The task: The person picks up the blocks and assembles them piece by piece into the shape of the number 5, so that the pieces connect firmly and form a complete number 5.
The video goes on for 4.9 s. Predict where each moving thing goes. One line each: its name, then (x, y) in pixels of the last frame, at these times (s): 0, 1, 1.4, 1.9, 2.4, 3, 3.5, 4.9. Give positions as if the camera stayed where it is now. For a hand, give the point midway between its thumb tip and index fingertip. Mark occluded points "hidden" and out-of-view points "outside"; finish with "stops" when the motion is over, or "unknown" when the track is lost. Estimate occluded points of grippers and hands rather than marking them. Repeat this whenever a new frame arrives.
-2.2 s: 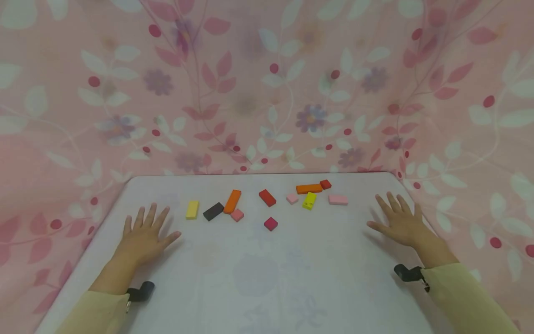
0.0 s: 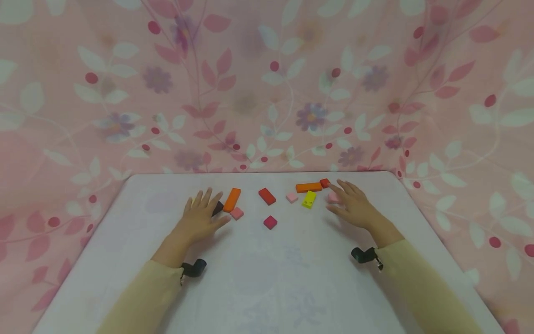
long orange block: (309, 187) (309, 187) (309, 187) (307, 187) (307, 188) (305, 187) (306, 188) (294, 189)
right hand: (328, 197) (308, 193) (302, 193) (304, 186) (303, 186) (302, 187) (301, 188) (288, 190)

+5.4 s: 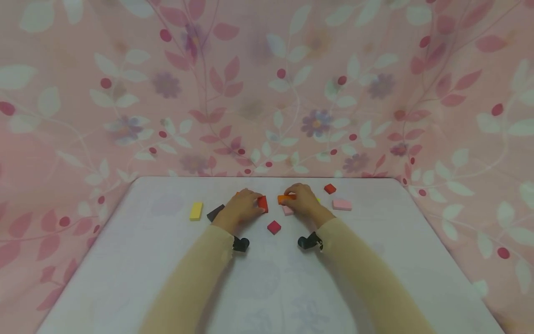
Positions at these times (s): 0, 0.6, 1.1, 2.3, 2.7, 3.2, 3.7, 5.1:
long orange block: (287, 199) (280, 201) (277, 201) stops
right hand: (281, 200) (274, 202) (270, 202) (282, 196) stops

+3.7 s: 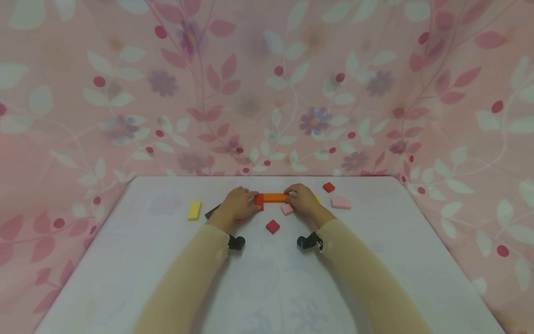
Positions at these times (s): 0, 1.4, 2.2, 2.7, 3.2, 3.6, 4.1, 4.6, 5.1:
small light pink square block: (286, 210) (286, 210) (286, 210) (286, 210) (285, 209) (286, 209) (291, 208) (296, 202) (294, 197)
right hand: (283, 196) (283, 195) (285, 193) (282, 203) (281, 207) (283, 209) (290, 208) (294, 203) (293, 197)

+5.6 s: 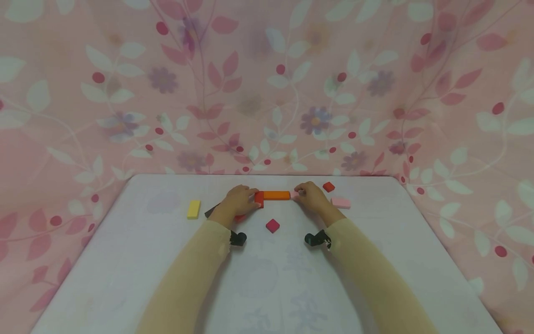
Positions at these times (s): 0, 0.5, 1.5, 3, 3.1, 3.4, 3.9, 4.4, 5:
black rectangular block: (209, 212) (209, 212) (209, 212) hidden hidden hidden hidden hidden (219, 207)
right hand: (293, 195) (292, 195) (292, 195) (289, 199) (287, 199) (279, 200) (263, 198) (255, 202) (251, 201)

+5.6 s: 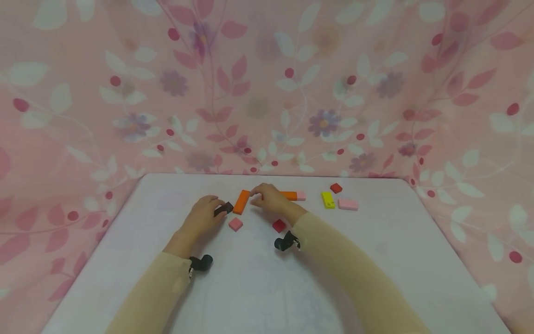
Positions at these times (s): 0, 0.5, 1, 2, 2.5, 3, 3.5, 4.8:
long orange block: (241, 202) (241, 203) (239, 206) (242, 215) (248, 214) (264, 208) (279, 210) (290, 216)
black rectangular block: (223, 210) (224, 208) (222, 209) (218, 216) (218, 218) (228, 214) (241, 217) (264, 219)
left hand: (221, 209) (222, 208) (216, 213) (219, 217) (217, 219) (226, 217) (240, 219) (264, 220)
right hand: (247, 201) (239, 202) (236, 206) (242, 215) (247, 213) (264, 208) (279, 210) (289, 218)

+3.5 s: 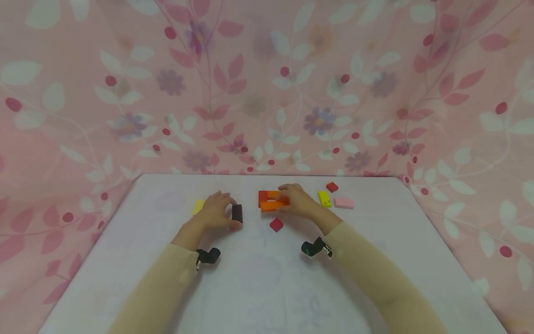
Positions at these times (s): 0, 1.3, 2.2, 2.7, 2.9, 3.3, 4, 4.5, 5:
long orange block: (274, 206) (285, 212) (284, 214) stops
black rectangular block: (237, 213) (260, 215) stops
left hand: (236, 216) (259, 217) (260, 217) (262, 216) (263, 215) (263, 215) (262, 213) (261, 206) (262, 207)
right hand: (275, 207) (284, 215) stops

